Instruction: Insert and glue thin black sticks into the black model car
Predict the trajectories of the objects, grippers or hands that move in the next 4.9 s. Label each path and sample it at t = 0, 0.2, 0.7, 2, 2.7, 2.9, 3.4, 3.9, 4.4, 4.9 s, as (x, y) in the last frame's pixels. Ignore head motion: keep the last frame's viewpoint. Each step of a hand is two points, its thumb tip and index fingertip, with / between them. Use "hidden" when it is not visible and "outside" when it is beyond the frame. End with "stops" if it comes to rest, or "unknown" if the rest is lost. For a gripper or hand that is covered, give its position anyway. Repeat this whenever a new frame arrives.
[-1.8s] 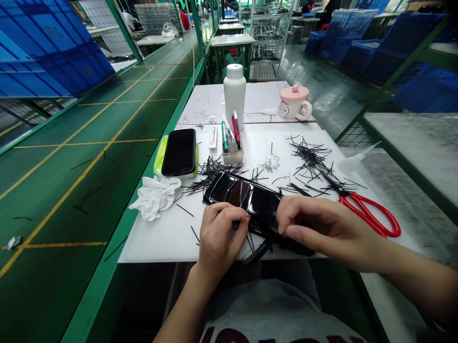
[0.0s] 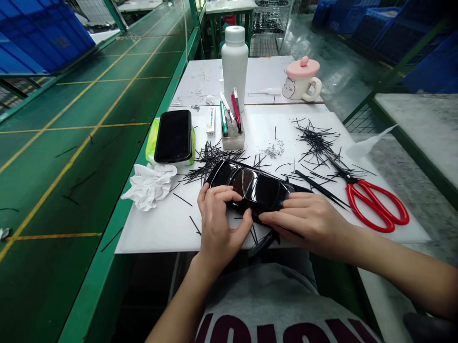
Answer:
red-handled scissors: (361, 190) (361, 190) (361, 190) (361, 190) (361, 190) (361, 190) (383, 185) (329, 233) (325, 233) (321, 233)
thin black stick: hidden hidden hidden (267, 222) (272, 215) (271, 212) (268, 204) stops
left hand: (245, 208)/(242, 202) (244, 208)/(242, 203) (244, 209)/(242, 202) (261, 223)/(266, 224) (264, 214)/(249, 228) (261, 210)/(250, 224) (257, 204)/(245, 217) stops
right hand: (270, 220)/(266, 223) (270, 220)/(266, 223) (282, 226)/(269, 225) (279, 222)/(273, 226) (278, 214)/(271, 218) (325, 184)/(310, 175) (379, 207)/(397, 187) (334, 244)/(333, 225) (330, 246)/(328, 225) (327, 246)/(326, 225)

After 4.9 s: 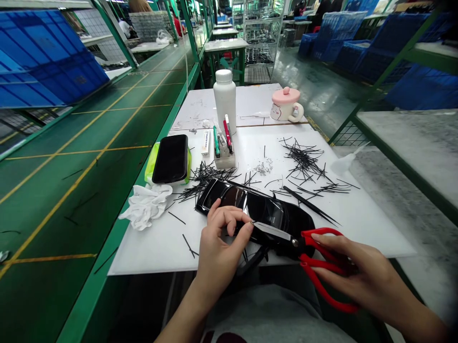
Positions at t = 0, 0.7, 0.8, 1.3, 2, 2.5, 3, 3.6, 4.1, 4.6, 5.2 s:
red-handled scissors: (309, 250) (340, 204) (334, 206) stops
translucent glue bottle: (343, 163) (343, 163) (343, 163) (358, 169) (287, 258) (287, 258) (285, 258) (281, 256) (331, 245) (341, 173) (340, 169)
thin black stick: (254, 222) (240, 217) (238, 216) (236, 218) (233, 226) (232, 227) (232, 227) (232, 226) (232, 225) (230, 228) (240, 228)
left hand: (246, 223)/(229, 237) (231, 218)/(219, 236) (229, 218)/(217, 236) (228, 222)/(217, 239) (230, 225)/(219, 242) (229, 225)/(219, 242) (228, 226)/(219, 242) (229, 225)/(219, 242) (228, 224)/(220, 241) (228, 225)/(218, 244) (236, 229)/(225, 248)
right hand: (317, 264)/(313, 242) (350, 209)/(349, 200) (351, 192)/(350, 189) (330, 173)/(338, 159) (260, 249)/(255, 248) (261, 250)/(255, 250) (259, 250)/(254, 250) (257, 248)/(254, 250) (304, 232)/(294, 229) (331, 170)/(334, 168) (309, 206)/(308, 201)

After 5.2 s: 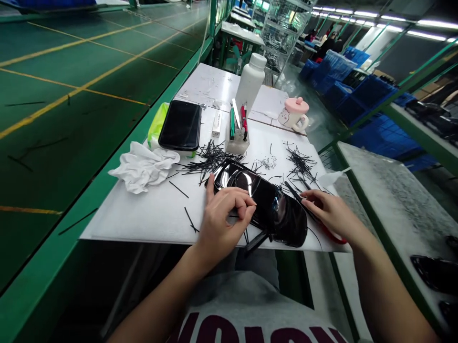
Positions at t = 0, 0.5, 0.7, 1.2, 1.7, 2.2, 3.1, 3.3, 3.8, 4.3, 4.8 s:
black tweezers: (301, 199) (377, 192) (350, 211) (337, 204) (336, 207) (340, 225) (313, 245) (313, 246) (312, 239) (311, 240) (304, 235)
thin black stick: (257, 206) (268, 212) (268, 210) (270, 210) (273, 217) (278, 222) hidden hidden hidden hidden hidden
left hand: (251, 207)/(240, 222) (261, 213)/(250, 229) (260, 212)/(248, 227) (261, 212)/(247, 228) (256, 214)/(244, 228) (253, 211)/(246, 209) (248, 208)/(243, 198) stops
right hand: (303, 203)/(301, 200) (344, 191)/(345, 186) (314, 216)/(316, 212) (301, 209)/(307, 202) (299, 216)/(302, 211) (300, 230)/(302, 222) (287, 241)/(275, 234) (285, 241)/(275, 234) (282, 236)/(276, 228) (281, 237)/(274, 229) (275, 233)/(268, 225)

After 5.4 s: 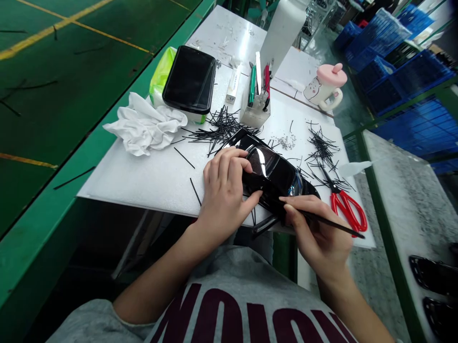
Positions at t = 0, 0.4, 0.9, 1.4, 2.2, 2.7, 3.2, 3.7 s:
black model car: (270, 174) (266, 173) (262, 172) stops
black tweezers: (320, 219) (319, 214) (291, 214) (290, 221) (290, 219) (288, 205) (286, 209) (291, 204)
right hand: (286, 213)/(285, 207) (299, 213)/(300, 206) (287, 215)/(285, 207) (281, 220)/(281, 208) (283, 219)/(283, 206) (281, 209)/(278, 201) (294, 208)/(291, 204) (286, 208)/(285, 199)

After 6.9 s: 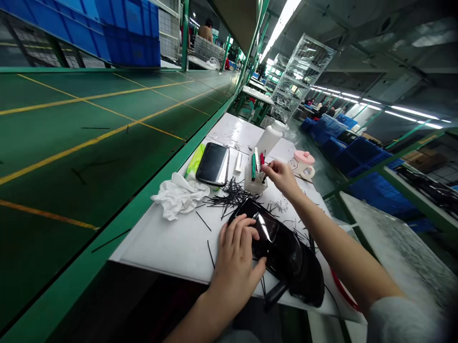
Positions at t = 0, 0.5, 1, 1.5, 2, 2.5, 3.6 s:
black model car: (277, 248) (277, 241) (276, 237) (275, 237) (274, 236) (278, 240) (297, 249)
thin metal probe: (263, 175) (328, 216) (317, 270) (306, 266) (305, 268) (334, 267) hidden
left hand: (255, 253)/(259, 245) (259, 251)/(262, 244) (262, 253)/(265, 241) (261, 253)/(266, 240) (260, 253)/(266, 241) (261, 260)/(257, 243) (259, 281)/(246, 235)
right hand: (262, 163)/(271, 171) (334, 207)/(335, 218) (327, 265)/(333, 279) (313, 263)/(320, 276) (311, 267)/(315, 279) (338, 274)/(343, 276) (306, 237)/(303, 202)

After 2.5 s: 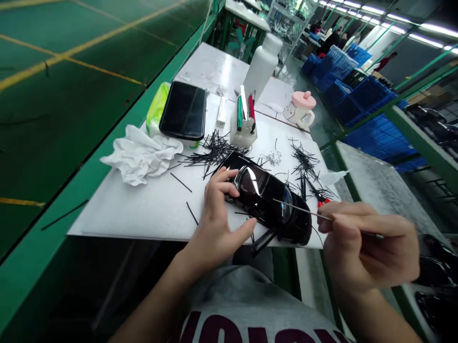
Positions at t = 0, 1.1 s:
black model car: (263, 196) (284, 203)
left hand: (245, 218)/(238, 202) (243, 237)/(226, 195)
right hand: (329, 225)/(334, 227) (295, 189)/(295, 152)

